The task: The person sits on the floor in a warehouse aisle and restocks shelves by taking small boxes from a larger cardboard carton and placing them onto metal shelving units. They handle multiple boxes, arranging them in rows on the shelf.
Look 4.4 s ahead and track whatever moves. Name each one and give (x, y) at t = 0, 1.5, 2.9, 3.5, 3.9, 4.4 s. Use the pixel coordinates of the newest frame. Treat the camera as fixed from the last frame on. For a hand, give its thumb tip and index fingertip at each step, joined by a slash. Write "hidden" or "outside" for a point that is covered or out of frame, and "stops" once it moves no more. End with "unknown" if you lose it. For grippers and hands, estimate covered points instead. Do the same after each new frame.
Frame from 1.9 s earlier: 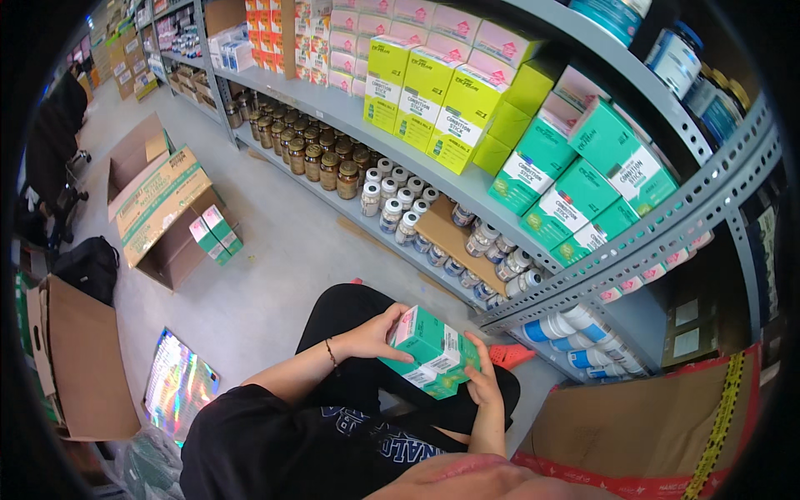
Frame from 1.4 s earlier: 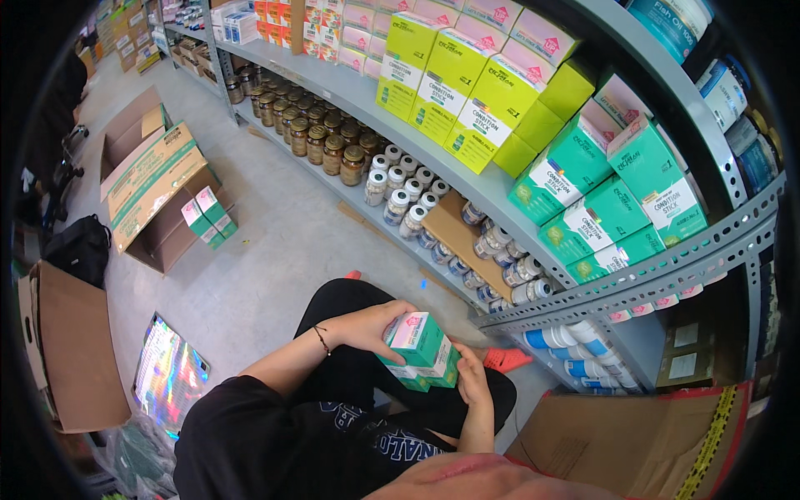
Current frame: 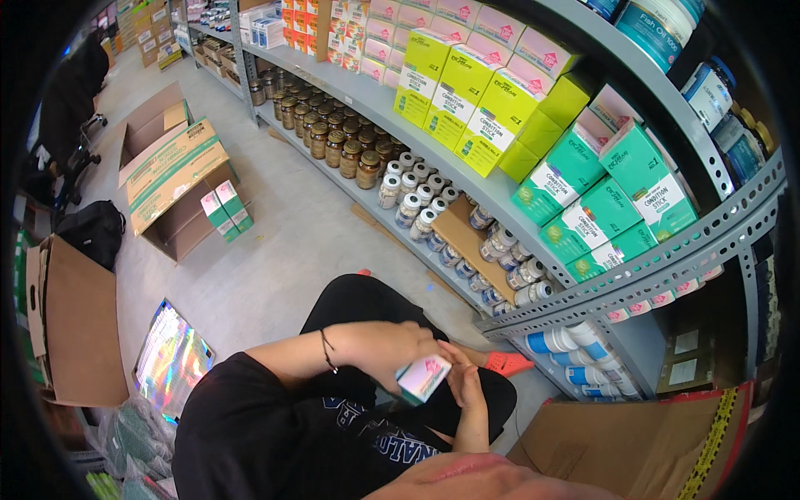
green Condition Stick box: (422, 379) (255, 280) (252, 287) (410, 45) (526, 52) (617, 88)
green Condition Stick box: (405, 395) (245, 296) (243, 303) stops
left hand: (397, 388)/(434, 354) (256, 305)/(244, 254) (248, 293)/(248, 259) (394, 63)/(379, 45) (554, 79)/(521, 40) (607, 80)/(590, 60)
right hand: (473, 365)/(438, 341) (471, 294)/(480, 278) (430, 329)/(436, 325) (424, 332)/(429, 324) stops

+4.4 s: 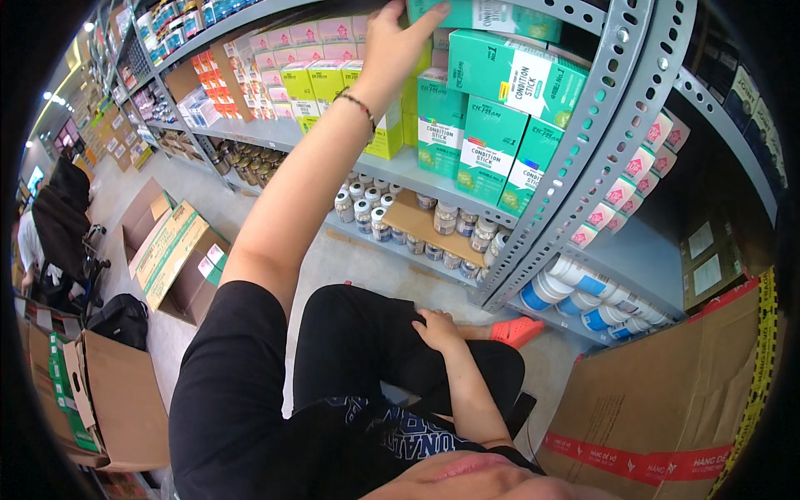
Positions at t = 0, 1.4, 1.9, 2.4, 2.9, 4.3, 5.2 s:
green Condition Stick box: (485, 15) (543, 19) (546, 17) (550, 15) (550, 15) hidden hidden
green Condition Stick box: (238, 339) (238, 339) (238, 339) (250, 327) (290, 86) (535, 25) (530, 26)
left hand: (434, 14)/(418, 7) outside (232, 220)/(212, 177) (245, 330)/(235, 305) (270, 100)/(254, 86) (499, 13)/(484, 3) (228, 289)/(204, 274)
right hand: (412, 324)/(419, 312) (416, 321)/(423, 309) (423, 328)/(428, 316) (425, 327)/(434, 315) (416, 326)/(424, 314) (411, 325)/(419, 314) (430, 329)/(438, 317)

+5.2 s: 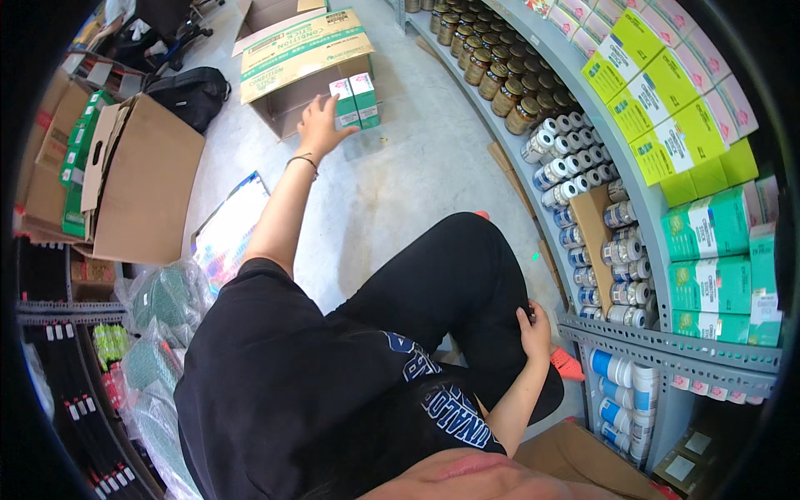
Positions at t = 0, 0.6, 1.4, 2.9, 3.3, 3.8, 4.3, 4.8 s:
green Condition Stick box: (365, 100) (368, 103) (515, 273) (494, 289) (503, 280) (645, 240) (702, 197) (707, 193)
green Condition Stick box: (345, 105) (353, 119) (541, 301) hidden hidden (513, 244) stops
green Condition Stick box: (710, 226) (710, 226) (710, 226) (709, 234) (712, 223) (712, 223) (712, 223) (699, 241)
left hand: (358, 125)/(339, 93) (349, 106)/(345, 80) (466, 273)/(513, 234) (457, 290)/(512, 257) (470, 279)/(524, 247) (479, 261)/(552, 215) (478, 257)/(538, 217) (475, 256)/(530, 216)
right hand: (519, 309)/(529, 301) (515, 307)/(527, 302) (652, 203)/(679, 183) (690, 247)/(696, 236) (520, 310)/(558, 229) (665, 249)/(695, 206) (713, 194)/(734, 170) (720, 215)/(755, 181)

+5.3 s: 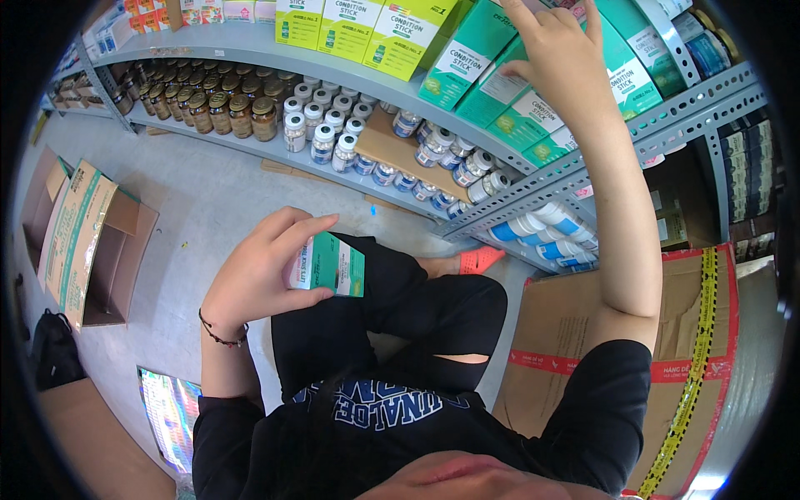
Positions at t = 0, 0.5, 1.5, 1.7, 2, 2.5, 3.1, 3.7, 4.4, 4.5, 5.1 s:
green Condition Stick box: (465, 56) (465, 56) (465, 56) (465, 56) (465, 56) (465, 56) (481, 47) (477, 48) (482, 49) (483, 51) (486, 41)
green Condition Stick box: (326, 266) (205, 260) (191, 290) stops
green Condition Stick box: (500, 85) (492, 96) (516, 90) (526, 92) (521, 100) (509, 75) stops
left hand: (322, 293)/(333, 221) (203, 281)/(183, 227) (438, 159)/(420, 128) (484, 127)/(447, 71) (512, 131)/(477, 78) (513, 102)/(516, 58) (491, 84)/(444, 27) (482, 88)/(446, 37) (485, 109)/(442, 33) (485, 110)/(443, 33) (497, 97)/(460, 31)
right hand: (515, 62)/outside (509, 98)/(486, 37) (523, 71)/(526, 35) (546, 84)/(549, 49) (553, 88)/(563, 42) (548, 142)/(546, 131) (490, 140)/(508, 106) (490, 108)/(540, 81) (557, 52)/(632, 24) (557, 54)/(631, 25) (585, 52)/(624, 15)

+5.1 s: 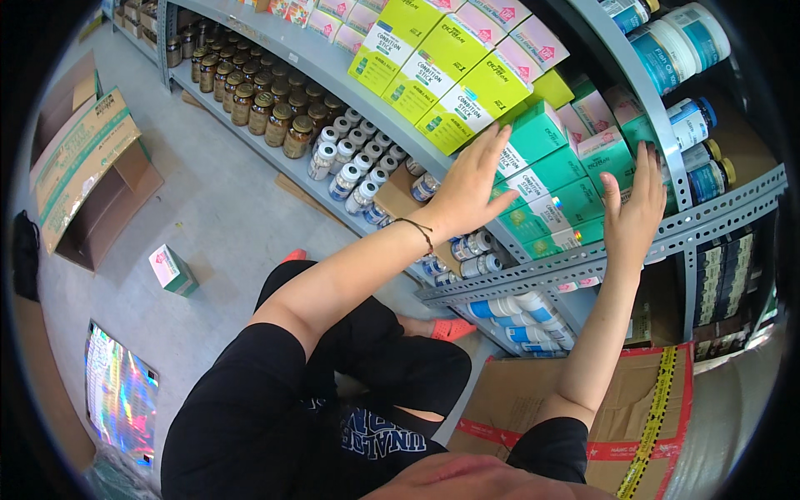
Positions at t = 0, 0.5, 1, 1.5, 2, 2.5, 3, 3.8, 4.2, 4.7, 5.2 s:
green Condition Stick box: (525, 144) (510, 154) stops
green Condition Stick box: (174, 271) (207, 260) (267, 243) (605, 328) (597, 284) (603, 287) (596, 274) (584, 263) (591, 276) (588, 271) (591, 278)
left hand: (516, 193)/(507, 128) (206, 276)/(187, 210) (248, 258)/(264, 182) (484, 408)/(532, 354) (385, 423)/(413, 409) (383, 422)/(410, 410) (381, 421)/(408, 409) (391, 421)/(419, 409) (406, 423)/(427, 411) (393, 416)/(418, 405) (389, 418)/(414, 408)
right hand: (602, 172)/(645, 144) (512, 312)/(522, 291) (376, 356)/(406, 328) (574, 329)/(597, 328) (589, 287)/(607, 292) (599, 293)/(611, 294) (614, 276)/(620, 256) (616, 299)/(602, 268) (616, 286)/(600, 270) (605, 280)/(592, 263) (607, 288)/(601, 274)

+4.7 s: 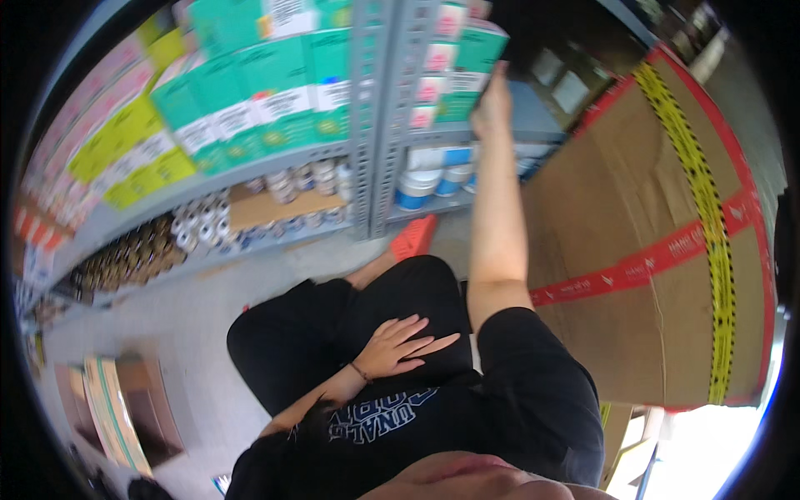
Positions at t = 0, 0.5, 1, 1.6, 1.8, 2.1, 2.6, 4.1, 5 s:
green Condition Stick box: (470, 72) (476, 77) (480, 79) (494, 78) (490, 80) (489, 79) (489, 76) (468, 87) (468, 87)
left hand: (422, 362)/(432, 338) (420, 366)/(432, 342) (423, 366)/(434, 342) (428, 364)/(439, 340) (431, 363)/(441, 340) (433, 360)/(441, 337) (433, 357)/(440, 337) (223, 393)/(211, 408) (224, 402)/(228, 416)
right hand: (500, 63)/(474, 61) (508, 68)/(490, 62) (512, 70)/(494, 65) (514, 69)/(495, 63) (517, 64)/(500, 60) (515, 62)/(500, 58) (510, 57)/(501, 61) (309, 307)/(325, 286) (266, 326)/(279, 306)

